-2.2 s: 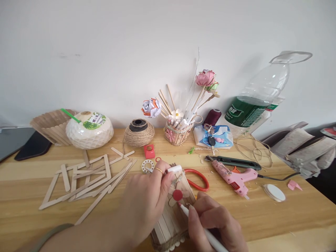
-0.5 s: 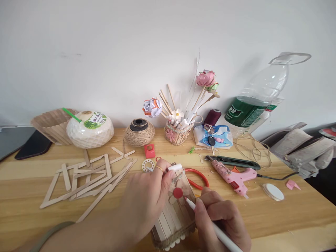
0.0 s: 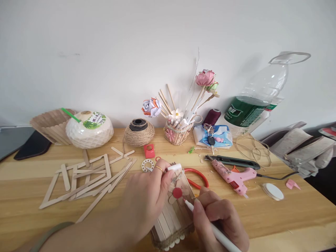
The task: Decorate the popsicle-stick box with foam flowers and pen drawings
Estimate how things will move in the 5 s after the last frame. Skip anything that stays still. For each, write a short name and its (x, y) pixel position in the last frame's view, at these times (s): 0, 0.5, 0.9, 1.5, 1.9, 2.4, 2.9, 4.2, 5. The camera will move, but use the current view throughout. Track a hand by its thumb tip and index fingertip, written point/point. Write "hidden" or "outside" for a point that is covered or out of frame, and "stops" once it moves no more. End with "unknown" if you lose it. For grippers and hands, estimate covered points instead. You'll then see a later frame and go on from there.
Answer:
popsicle-stick box with a flower: (173, 209) (173, 210) (172, 210) (173, 210) (173, 209) (172, 209) (172, 209) (175, 187) (176, 178)
white marker pen with pink band: (211, 226) (211, 227) (211, 229) (212, 230) (212, 230) (212, 230) (211, 233) (224, 155) (242, 167)
white pen cap: (175, 167) (175, 167) (175, 167) (175, 168) (175, 167) (174, 167) (174, 167) (162, 154) (159, 155)
left hand: (166, 170)/(169, 175) (167, 169)/(169, 175) (167, 169)/(169, 175) (167, 170)/(170, 175) (167, 169)/(170, 175) (168, 168)/(171, 173) (168, 169)/(170, 174) (160, 153)/(165, 166) (159, 156)/(167, 164)
right hand: (197, 198)/(207, 229) (198, 198)/(208, 231) (201, 199)/(211, 234) (199, 200)/(210, 235) (199, 202)/(211, 236) (199, 202)/(210, 235) (198, 204)/(210, 238) (201, 140)/(194, 148) (194, 148)/(200, 156)

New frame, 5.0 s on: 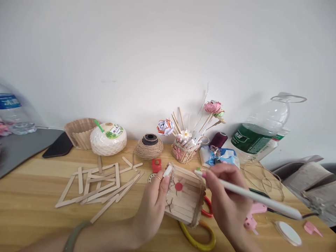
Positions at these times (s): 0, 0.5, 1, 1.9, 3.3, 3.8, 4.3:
white marker pen with pink band: (244, 193) (198, 211) (197, 209) (195, 207) (199, 206) stops
right hand: (202, 169)/(207, 177) (193, 201)/(196, 220) unknown

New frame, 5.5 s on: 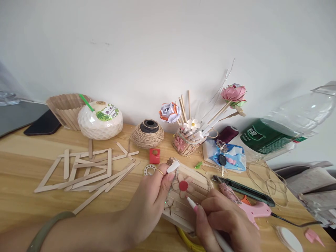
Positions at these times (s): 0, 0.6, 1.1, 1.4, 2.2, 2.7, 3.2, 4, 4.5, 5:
right hand: (200, 203)/(208, 236) (199, 202)/(207, 235) (200, 205)/(205, 239) (196, 206)/(201, 237) (199, 204)/(203, 238) (200, 204)/(207, 239) (201, 201)/(209, 235) (199, 202)/(209, 235) (199, 205)/(212, 238) (194, 203)/(199, 231)

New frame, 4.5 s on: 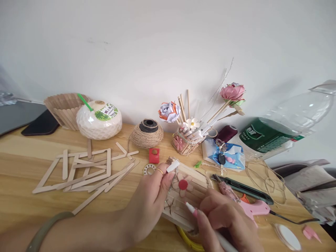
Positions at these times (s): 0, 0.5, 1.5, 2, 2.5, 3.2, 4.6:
popsicle-stick box with a flower: (186, 196) (185, 196) (171, 209) (169, 217) (167, 208) stops
white marker pen with pink band: (210, 228) (205, 222) (261, 200) (229, 203) (230, 197) (221, 196) (234, 205)
white pen cap: (173, 166) (173, 166) (180, 162) (180, 167) (177, 160) stops
left hand: (172, 170)/(176, 180) (171, 171)/(176, 179) (179, 164)/(167, 182) (182, 169)/(174, 189) (178, 160)/(169, 178) stops
right hand: (199, 204)/(211, 236) (193, 202)/(199, 230) (225, 183)/(217, 190) (194, 188)/(200, 198) (188, 172)/(199, 192) (180, 173)/(190, 189) (189, 175)/(200, 197)

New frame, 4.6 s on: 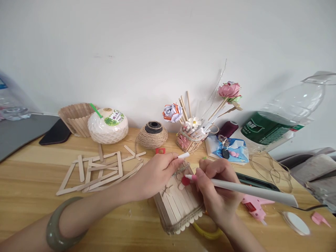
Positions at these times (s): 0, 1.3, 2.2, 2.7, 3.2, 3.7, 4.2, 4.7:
white marker pen with pink band: (238, 188) (229, 190) (227, 190) (233, 192) (234, 195) (236, 184) (242, 167) (232, 174)
white pen cap: (184, 155) (184, 156) (184, 156) (184, 156) (184, 156) (184, 155) (185, 161) (188, 165)
left hand: (184, 158)/(178, 173) (184, 157)/(176, 172) (184, 157)/(176, 172) (184, 158)/(176, 173) (184, 157)/(176, 172) (184, 158)/(174, 172) (184, 162)/(173, 174) (184, 165)/(175, 176)
right hand: (196, 167)/(208, 184) (187, 171)/(200, 185) (186, 173)/(199, 187) (188, 172)/(202, 189) (187, 174)/(202, 191) (221, 160)/(211, 156) (226, 154)/(226, 167) (217, 157)/(215, 172)

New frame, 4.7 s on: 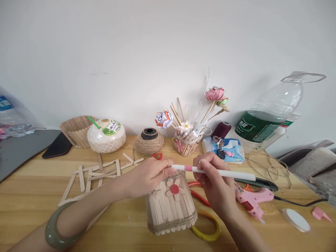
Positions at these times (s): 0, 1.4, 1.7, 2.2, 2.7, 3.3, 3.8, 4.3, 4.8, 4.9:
popsicle-stick box with a flower: (171, 202) (171, 209) (173, 209) (174, 210) (173, 209) (174, 211) (173, 213) (175, 212) (181, 202) (180, 201)
white marker pen with pink band: (216, 172) (202, 172) (203, 170) (203, 169) (203, 169) (202, 170) (202, 171) (204, 170) (205, 165) (205, 165)
white pen cap: (178, 167) (180, 149) (176, 156) (176, 159) (175, 159) (174, 160) (173, 160) (175, 159) (178, 159) (178, 159)
left hand: (175, 167)/(168, 179) (174, 165)/(175, 171) (178, 171)/(177, 176) (176, 191)/(179, 187) (177, 194)/(178, 185) (178, 198)/(176, 185) (177, 201)/(172, 188) (173, 198)/(177, 188) (182, 185)/(180, 191) (181, 184)/(179, 189)
right hand: (202, 158)/(202, 172) (191, 162)/(177, 162) (196, 159)/(181, 165) (198, 156)/(185, 169) (196, 156)/(184, 168) (191, 156)/(183, 169) (191, 156)/(182, 169) (193, 155)/(185, 169) (195, 152)/(187, 165) (195, 152)/(187, 164)

